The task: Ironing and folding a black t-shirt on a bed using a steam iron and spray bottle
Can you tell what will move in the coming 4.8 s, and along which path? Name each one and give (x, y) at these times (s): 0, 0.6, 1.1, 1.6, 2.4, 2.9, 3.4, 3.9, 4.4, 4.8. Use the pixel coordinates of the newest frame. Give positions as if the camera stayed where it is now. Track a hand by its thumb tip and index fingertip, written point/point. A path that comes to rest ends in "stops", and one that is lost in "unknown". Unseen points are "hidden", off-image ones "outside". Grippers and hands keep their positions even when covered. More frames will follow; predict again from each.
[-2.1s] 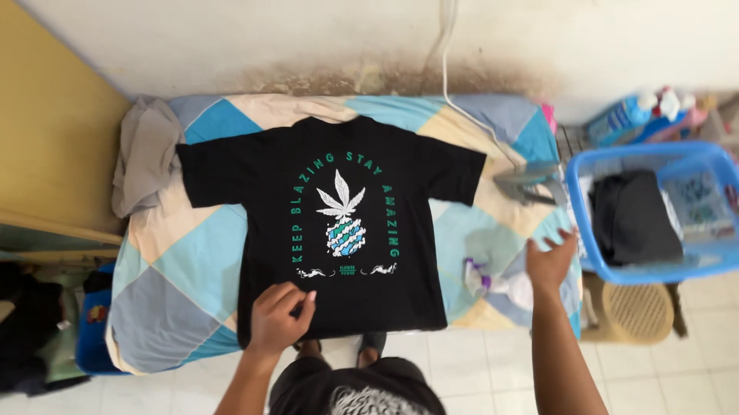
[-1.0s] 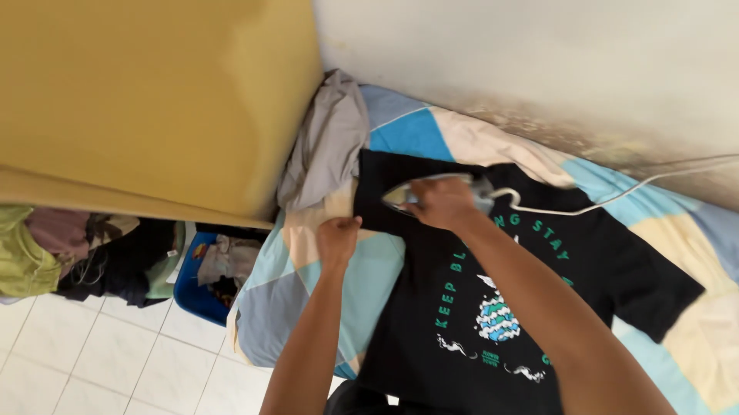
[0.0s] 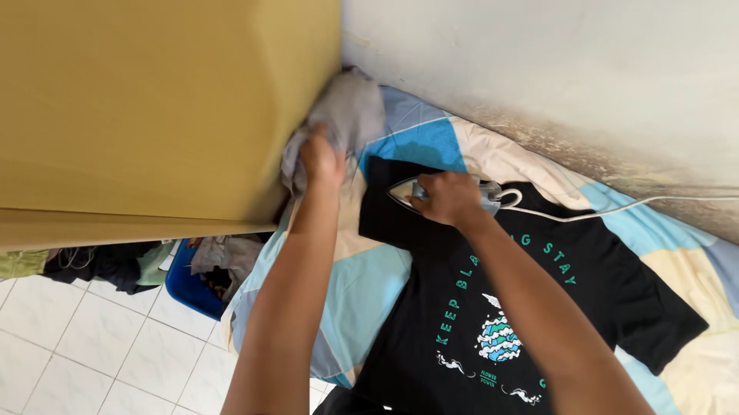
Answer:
grey steam iron: (445, 195) (420, 174) (431, 203) (416, 209) (439, 181) (476, 213) (540, 244) (701, 305) (548, 216) (546, 196)
crumpled grey garment: (338, 127) (342, 146) stops
left hand: (326, 117)/(327, 122) (362, 233)/(351, 233) (363, 239)/(362, 240) (328, 238)/(330, 244) (359, 235)/(359, 236) (360, 235)/(361, 236) (426, 253)/(427, 233) (447, 217)/(449, 199) (447, 172)/(440, 174) (451, 173)/(453, 166)
right hand: (410, 201)/(427, 193) (382, 171)/(395, 157) (392, 215)/(410, 204) (381, 215)/(395, 202) (402, 184)/(414, 175) (435, 204)/(453, 203) (506, 227)/(519, 223) (628, 244)/(634, 253) (513, 219)/(527, 213) (520, 180)/(535, 181)

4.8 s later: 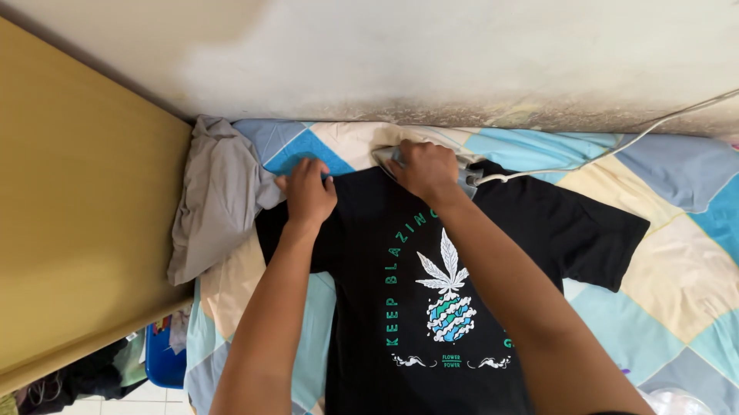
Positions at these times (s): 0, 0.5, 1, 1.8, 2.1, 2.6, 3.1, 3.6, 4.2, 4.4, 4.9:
grey steam iron: (427, 167) (674, 256) (669, 260) outside outside outside outside outside (621, 218) (626, 225) (634, 253)
left hand: (329, 181)/(325, 175) (378, 199)/(375, 194) (519, 229)/(526, 209) (562, 188)/(544, 178) (557, 188)/(544, 179) (592, 198)/(589, 191) (660, 230)/(662, 198) (553, 185)/(534, 176) (533, 177)/(522, 179) (532, 176)/(521, 179) (529, 178)/(529, 179)
right hand: (389, 165)/(408, 158) (637, 231)/(669, 248) (649, 233)/(671, 244) outside (699, 334)/(707, 337) (622, 286)/(629, 292) (644, 302)/(647, 309) outside (605, 210)/(623, 210) (604, 217)/(623, 220) (609, 265)/(629, 253)

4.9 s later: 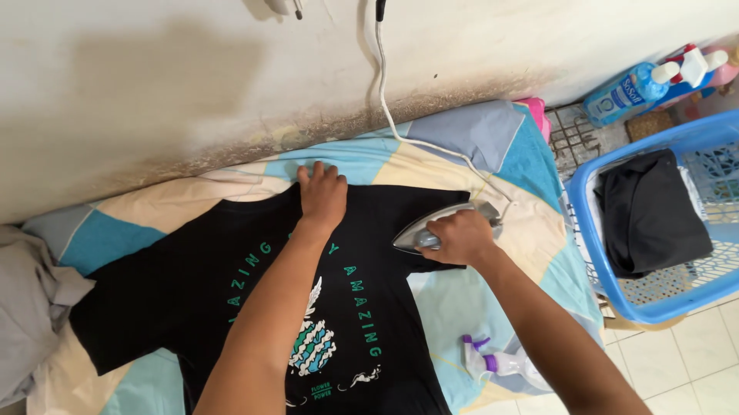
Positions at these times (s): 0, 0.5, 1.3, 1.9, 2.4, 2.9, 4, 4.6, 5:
grey steam iron: (448, 229) (437, 208) (421, 201) (457, 213) (538, 230) (553, 264) stops
left hand: (337, 188)/(337, 189) (340, 185)/(332, 188) (338, 187)/(332, 192) (342, 185)/(330, 188) (270, 355)/(263, 335) outside (274, 407)/(273, 405) (311, 264)/(307, 260) (292, 263)/(298, 244)
right hand: (422, 250)/(436, 234) (401, 212)/(429, 205) (385, 204)/(409, 198) (431, 195)/(456, 199) (500, 212)/(534, 229) (597, 314)/(595, 300) (449, 248)/(456, 258) (346, 376)/(355, 379) outside

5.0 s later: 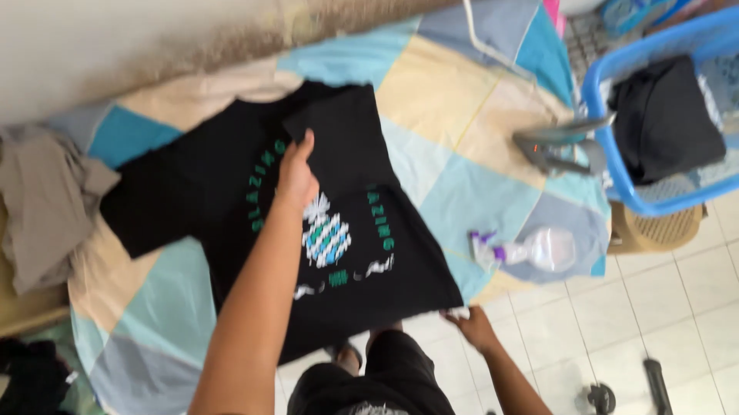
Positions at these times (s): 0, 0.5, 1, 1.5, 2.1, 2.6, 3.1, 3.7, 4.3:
black printed t-shirt: (321, 221) (305, 243) (288, 228) (287, 228) (273, 227) (273, 232) (262, 241) (259, 244) (271, 260)
left hand: (309, 132)/(314, 124) (228, 128)/(240, 122) (204, 167)/(211, 174) (190, 173)/(192, 172) (257, 144)/(226, 107) (167, 232)/(109, 249) (140, 200)/(122, 197) (227, 377)/(215, 380) (256, 382)/(245, 383)
right hand: (442, 313)/(446, 305) (363, 397)/(373, 401) (322, 359)/(320, 363) (286, 157)/(283, 118) (283, 113)/(275, 120) (304, 144)/(317, 101) (233, 182)/(226, 174) (177, 141)/(189, 152) (204, 155)/(210, 166)

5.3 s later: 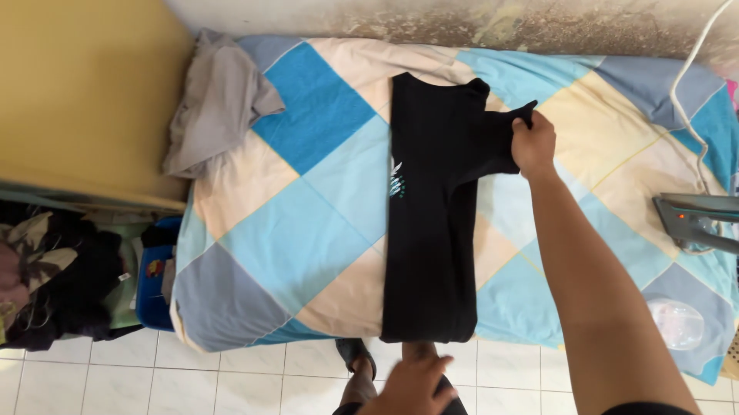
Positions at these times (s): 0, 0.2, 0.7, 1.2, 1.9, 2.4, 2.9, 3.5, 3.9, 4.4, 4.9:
black printed t-shirt: (433, 207) (434, 205) (436, 202) (438, 186) (439, 189) (432, 210) (429, 220) (438, 282) (450, 306) (441, 184) (436, 180)
left hand: (454, 394)/(451, 359) (441, 292)/(440, 279) (446, 125)/(433, 85) (409, 116)/(405, 114) (419, 172)/(415, 105) (397, 346)/(385, 363) (394, 362)/(389, 347) outside/(382, 405) outside (388, 99)/(382, 108) (405, 265)/(390, 257)
right hand: (520, 121)/(517, 126) (525, 126)/(526, 134) (535, 138)/(531, 135) (433, 122)/(435, 105) (444, 186)/(444, 112) (444, 331)/(468, 352) (448, 359)/(452, 344) outside/(476, 400) outside (519, 106)/(496, 117) (470, 251)/(477, 249)

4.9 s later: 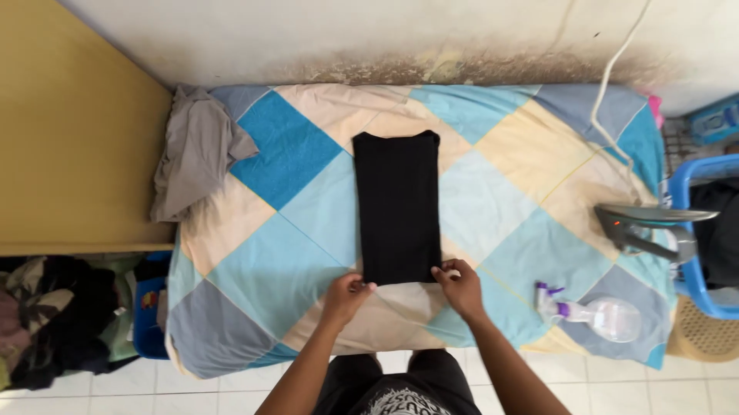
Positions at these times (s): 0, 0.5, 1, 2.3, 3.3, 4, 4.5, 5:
black printed t-shirt: (398, 207) (402, 213) (405, 260) (408, 250) (601, 279) (496, 247) (502, 247) (490, 248)
grey steam iron: (649, 228) (649, 228) (649, 228) (649, 228) (649, 228) (649, 228) (599, 202) (453, 223)
left hand: (376, 286)/(364, 278) (368, 291)/(360, 287) (373, 301)/(363, 299) (358, 333)/(362, 333) (409, 328)/(413, 320) (424, 273)/(412, 271) (433, 279)/(417, 282) (419, 300)/(412, 294)
right hand: (433, 269)/(441, 266) (441, 277)/(441, 279) (447, 283)/(447, 293) (411, 320)/(393, 305) (590, 274)/(576, 254) (629, 256)/(674, 268) (577, 200)/(595, 197) (434, 242)/(441, 224)

